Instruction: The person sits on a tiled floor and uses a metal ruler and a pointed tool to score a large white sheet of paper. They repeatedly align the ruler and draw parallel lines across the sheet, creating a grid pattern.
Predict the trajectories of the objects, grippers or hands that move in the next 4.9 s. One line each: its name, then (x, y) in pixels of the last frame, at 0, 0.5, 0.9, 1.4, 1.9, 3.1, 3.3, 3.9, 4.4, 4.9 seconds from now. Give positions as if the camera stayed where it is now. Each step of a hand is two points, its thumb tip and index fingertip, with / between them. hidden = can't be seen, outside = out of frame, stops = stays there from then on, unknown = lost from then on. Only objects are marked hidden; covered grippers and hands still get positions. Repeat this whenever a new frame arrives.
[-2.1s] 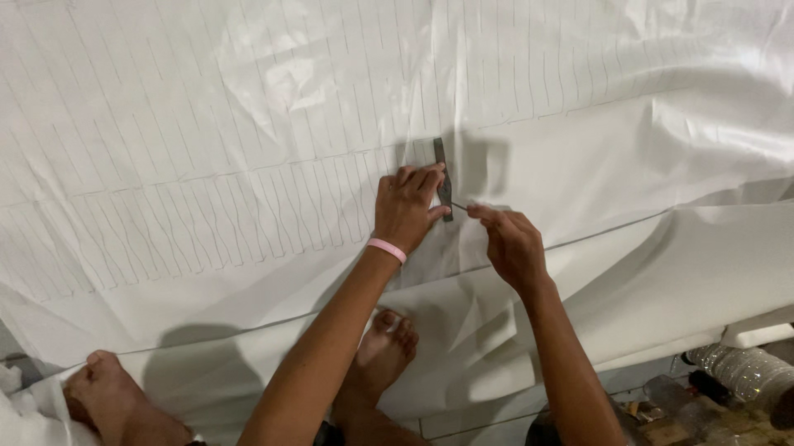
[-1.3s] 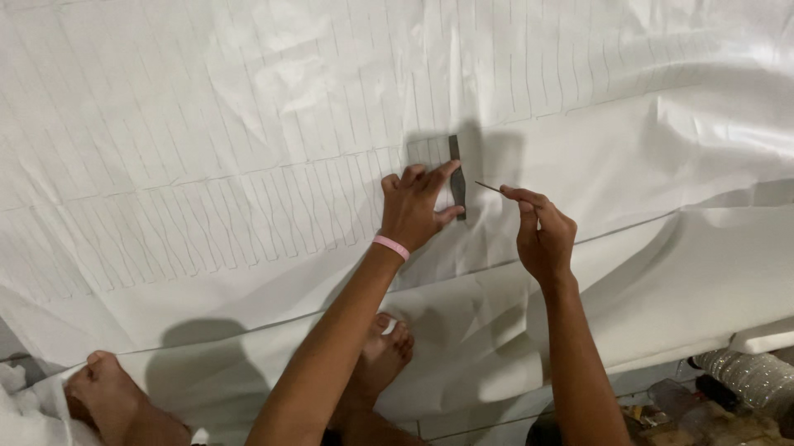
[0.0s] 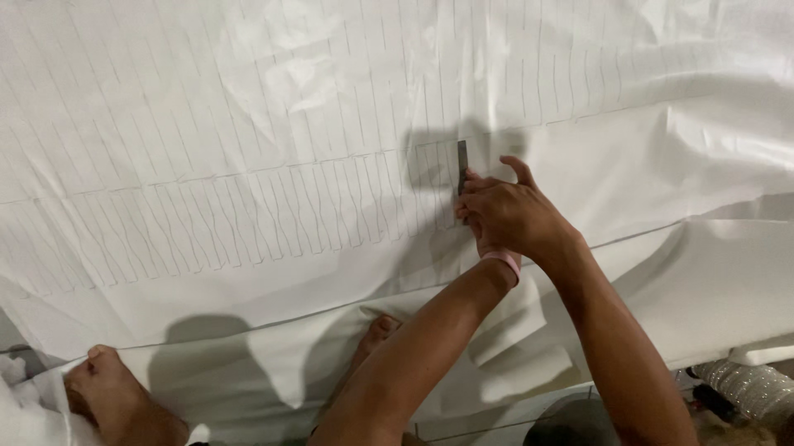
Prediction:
thin pointed marking tool: (489, 166) (470, 141) (478, 195) (484, 224) (481, 201) (517, 198) (522, 185) (509, 158) (497, 135) (491, 230)
left hand: (474, 215)/(486, 184) (480, 208)/(481, 179) (464, 215)/(462, 188) (465, 216)/(460, 187) (463, 216)/(458, 187) (482, 213)/(478, 159) (477, 212)/(474, 167) (483, 211)/(492, 195) (492, 199)/(493, 176) (480, 211)/(472, 181)
right hand: (475, 224)/(467, 223) (493, 144)/(484, 144) (500, 213)/(483, 201) (509, 238)/(492, 226) (504, 215)/(493, 204) (546, 208)/(534, 201) (551, 197)/(537, 186) (491, 200)/(483, 204) (523, 140)/(510, 137) (513, 245)/(500, 231)

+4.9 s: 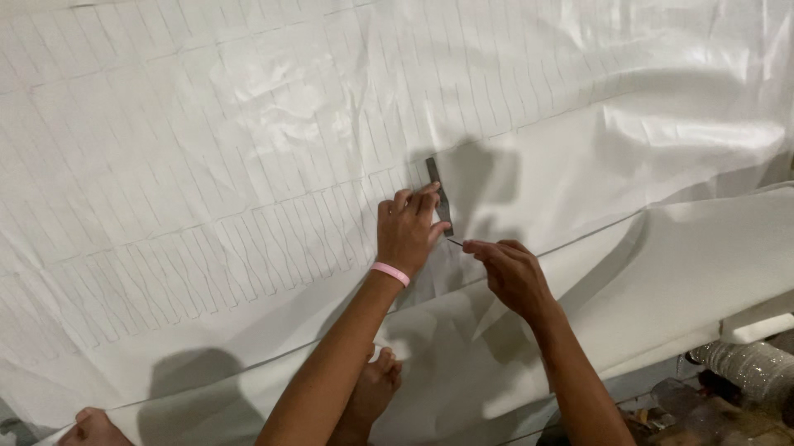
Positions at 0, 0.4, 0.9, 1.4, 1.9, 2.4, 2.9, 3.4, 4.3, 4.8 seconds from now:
dark gray metal ruler template: (440, 198) (439, 197) (437, 196) (436, 193) (454, 191) (451, 179) (452, 188) stops
thin pointed marking tool: (460, 244) (456, 209) (451, 208) (460, 199) (483, 202) (492, 176) (475, 162) (459, 149) (475, 207) (494, 190)
left hand: (448, 227)/(435, 200) (447, 227)/(433, 184) (443, 229)/(430, 185) (444, 224)/(431, 179) (458, 224)/(447, 179) (460, 217)/(458, 188) (479, 217)/(481, 188) (464, 207)/(461, 197) (461, 223)/(445, 200) (462, 218)/(463, 189)
right hand: (484, 256)/(468, 244) (476, 220)/(466, 209) (476, 217)/(462, 210) (486, 212)/(473, 199) (508, 211)/(498, 204) (515, 184)/(503, 175) (469, 209)/(459, 217) (480, 151)/(469, 150) (496, 219)/(486, 210) (528, 202)/(510, 196)

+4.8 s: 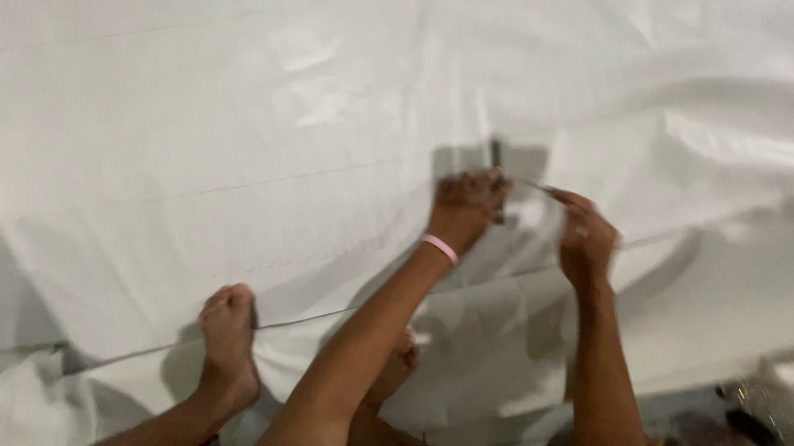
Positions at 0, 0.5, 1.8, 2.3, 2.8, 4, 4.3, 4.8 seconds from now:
dark gray metal ruler template: (498, 181) (155, 243) hidden (134, 276) (134, 276) (134, 276) (154, 267) (180, 254)
thin pointed marking tool: (540, 187) (389, 190) hidden hidden hidden (475, 253) (495, 265) (400, 273)
large white sheet with drawn lines: (428, 173) (428, 173) (447, 195) (413, 203) (376, 222) (429, 200) stops
left hand: (501, 213)/(506, 183) (204, 252)/(193, 244) (396, 150)/(394, 119) (389, 210)/(390, 193) (391, 402)/(410, 367) (374, 411)/(377, 375) (195, 295)/(196, 264) (210, 294)/(189, 261)
right hand: (574, 203)/(555, 195) (412, 196)/(402, 190) (568, 387)/(575, 402) (525, 369)/(566, 378) (484, 398)/(512, 372) (418, 277)/(415, 260) (433, 273)/(436, 251) (382, 310)/(385, 283)

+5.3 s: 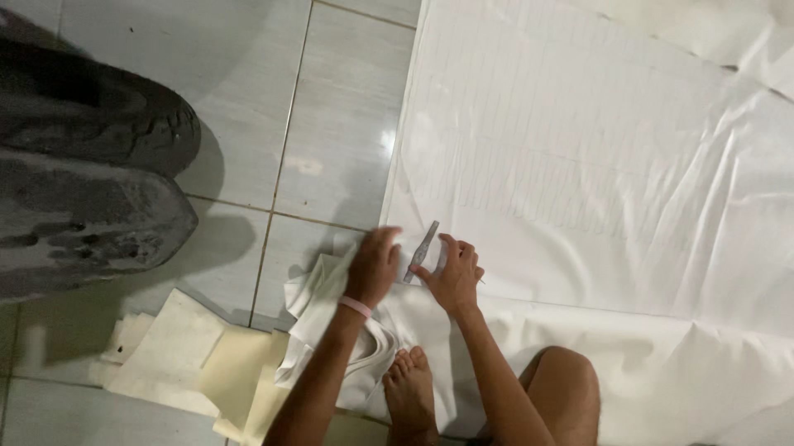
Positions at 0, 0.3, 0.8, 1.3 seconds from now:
dark gray metal ruler template: (422, 251) (407, 235) (396, 232) (397, 231)
thin pointed marking tool: (520, 270) (472, 255) (465, 252) (467, 250)
left hand: (399, 248)/(400, 230) (387, 253)/(388, 211) (386, 259)/(394, 217) (389, 260)/(397, 218)
right hand: (412, 267)/(441, 234) (404, 260)/(417, 225) (396, 260)/(404, 224) (396, 259)/(405, 222)

